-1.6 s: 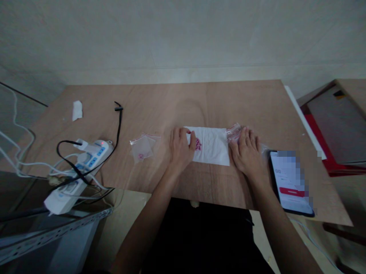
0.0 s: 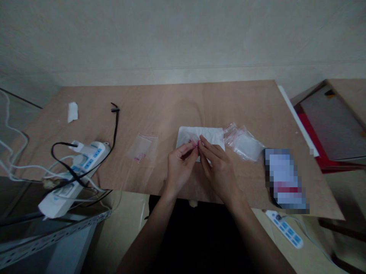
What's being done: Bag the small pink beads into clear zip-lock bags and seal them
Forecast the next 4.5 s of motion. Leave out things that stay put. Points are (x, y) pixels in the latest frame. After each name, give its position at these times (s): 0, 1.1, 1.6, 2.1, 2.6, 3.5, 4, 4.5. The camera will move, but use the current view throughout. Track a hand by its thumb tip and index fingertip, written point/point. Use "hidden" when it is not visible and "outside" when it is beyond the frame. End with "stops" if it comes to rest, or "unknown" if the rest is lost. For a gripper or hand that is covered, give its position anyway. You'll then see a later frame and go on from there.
small clear zip-lock bag: (195, 145) (201, 157) (201, 145) (230, 135) (245, 130) hidden hidden hidden
small clear zip-lock bag: (140, 148) (140, 148) (140, 148) (140, 148) (140, 148) (144, 145) (173, 145) (192, 149)
left hand: (199, 148)/(202, 143) (202, 147)/(201, 159) (183, 131)/(193, 135) (196, 134)/(201, 134) (203, 131)/(203, 139) (152, 142)/(147, 138) (160, 142)/(169, 147) (194, 146)/(196, 149)
right hand: (201, 153)/(191, 142) (196, 177)/(199, 139) (192, 152)/(185, 137) (202, 117)/(191, 104) (234, 130)/(242, 117) (226, 142)/(258, 122) (199, 149)/(198, 135) (199, 158)/(191, 144)

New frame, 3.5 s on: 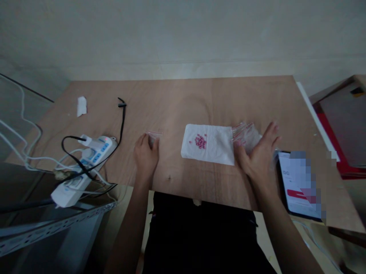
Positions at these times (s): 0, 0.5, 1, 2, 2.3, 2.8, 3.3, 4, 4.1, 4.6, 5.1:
small clear zip-lock bag: (150, 142) (183, 145) (202, 149) (213, 155) (217, 163) (223, 144) (235, 140) (241, 137) stops
small clear zip-lock bag: hidden (152, 144) (152, 144) (152, 144) (152, 144) (152, 144) (152, 144) (152, 144) (152, 144) (152, 144) (159, 139)
left hand: (158, 139)/(153, 134) (167, 140)/(175, 145) (203, 145)/(204, 148) (206, 157)/(205, 162) (210, 150)/(207, 162) (192, 130)/(201, 139) (206, 137)/(218, 143) (209, 133)/(209, 138) (209, 133)/(209, 138) (169, 135)/(158, 130) (166, 138)/(166, 139)
right hand: (235, 142)/(272, 121) (208, 149)/(207, 134) (207, 158)/(199, 143) (220, 150)/(216, 152) (208, 176)/(210, 138) (210, 155)/(210, 133) (225, 131)/(215, 116) (233, 143)/(244, 127) (231, 144)/(243, 128) (239, 140)/(256, 122) (235, 138)/(240, 121)

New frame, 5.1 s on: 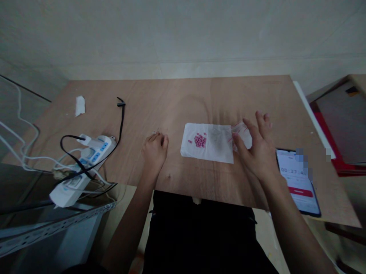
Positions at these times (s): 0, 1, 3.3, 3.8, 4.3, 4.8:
small clear zip-lock bag: (160, 138) (210, 141) hidden (271, 120) (246, 138) hidden
stack of clear zip-lock bags: (259, 143) (259, 143) (259, 143) (259, 143) (259, 143) (254, 136)
left hand: (166, 137)/(166, 139) (208, 140)/(208, 141) unknown
right hand: (235, 136)/(240, 120) (210, 152)/(201, 136) unknown

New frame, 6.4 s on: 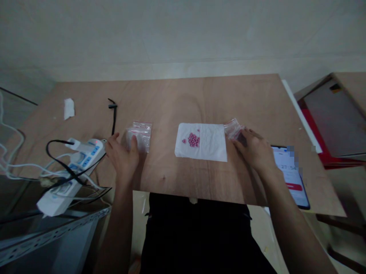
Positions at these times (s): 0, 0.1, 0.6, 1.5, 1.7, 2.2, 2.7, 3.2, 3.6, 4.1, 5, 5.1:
bunch of clear zip-lock bags: (234, 131) (236, 130) (266, 126) (141, 139) (137, 134) hidden hidden hidden hidden hidden hidden hidden
small clear zip-lock bag: hidden hidden hidden hidden hidden (135, 134) (164, 144) (180, 153) (182, 159) (179, 166) (187, 168) (188, 169)
left hand: (135, 138)/(121, 133) (134, 138)/(121, 133) (165, 143)/(161, 137) (134, 138)/(128, 133) (128, 137)/(122, 132) (145, 133)/(126, 128) (166, 152)/(155, 131) (190, 166)/(182, 136) (193, 175)/(183, 136) (196, 170)/(185, 164) (204, 177)/(195, 160) (203, 178)/(195, 160)
right hand: (234, 141)/(237, 132) (236, 140)/(237, 134) (259, 127)/(252, 131) (167, 152)/(167, 141) (168, 155)/(166, 148) (170, 159)/(165, 155) (183, 139)/(181, 134) (192, 151)/(187, 152) (185, 164)/(182, 160) (207, 136)/(200, 130) (187, 170)/(183, 174) (189, 169)/(185, 173)

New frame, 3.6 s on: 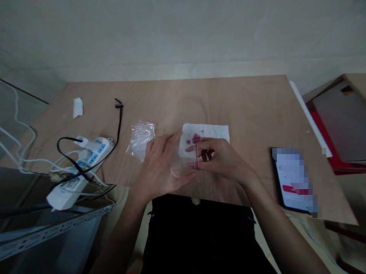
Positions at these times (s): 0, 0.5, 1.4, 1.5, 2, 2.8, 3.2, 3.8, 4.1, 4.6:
small clear zip-lock bag: (186, 158) (183, 165) (190, 167) (191, 168) (198, 170) (188, 167) (192, 162) (186, 162) (187, 161) (189, 158)
left hand: (197, 174)/(187, 136) (200, 170)/(189, 164) (207, 177)/(199, 160) (207, 178)/(199, 160) (210, 183)/(202, 160) (203, 172)/(195, 163) (206, 169)/(197, 157) (201, 166)/(192, 156) (201, 165)/(193, 156) (203, 165)/(195, 153)
right hand: (189, 163)/(186, 160) (211, 136)/(204, 131) (191, 169)/(187, 173) (193, 168)/(189, 172) (201, 173)/(199, 181) (205, 139)/(200, 138) (200, 149)/(197, 148) (203, 141)/(202, 141) (201, 141)/(202, 143) (192, 158)/(189, 159)

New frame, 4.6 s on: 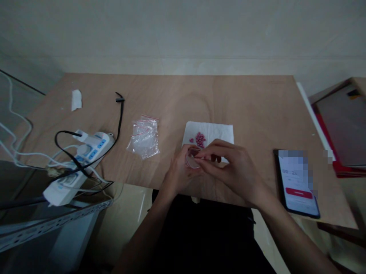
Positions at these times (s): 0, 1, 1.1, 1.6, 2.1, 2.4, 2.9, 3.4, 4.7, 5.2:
small clear zip-lock bag: (193, 158) (200, 161) (201, 161) (202, 163) (204, 166) (206, 167) (211, 168) (261, 145) (247, 139) (247, 139)
small clear zip-lock bag: hidden hidden hidden hidden hidden hidden hidden hidden (176, 175) (183, 186)
left hand: (208, 165)/(199, 152) (191, 153)/(188, 157) (191, 154)/(189, 158) (197, 157)/(195, 161) (201, 162)/(200, 161) (204, 163)/(203, 164) (210, 164)/(211, 164) (154, 141)/(143, 138) (174, 153)/(181, 152) (190, 155)/(191, 163)
right hand: (198, 158)/(195, 159) (210, 158)/(211, 152) (211, 157)/(211, 158) (209, 160)/(208, 162) (206, 163)/(206, 165) (208, 162)/(207, 164) (215, 164)/(214, 167) (263, 130)/(270, 121) (187, 162)/(184, 168) (192, 189)/(189, 184)

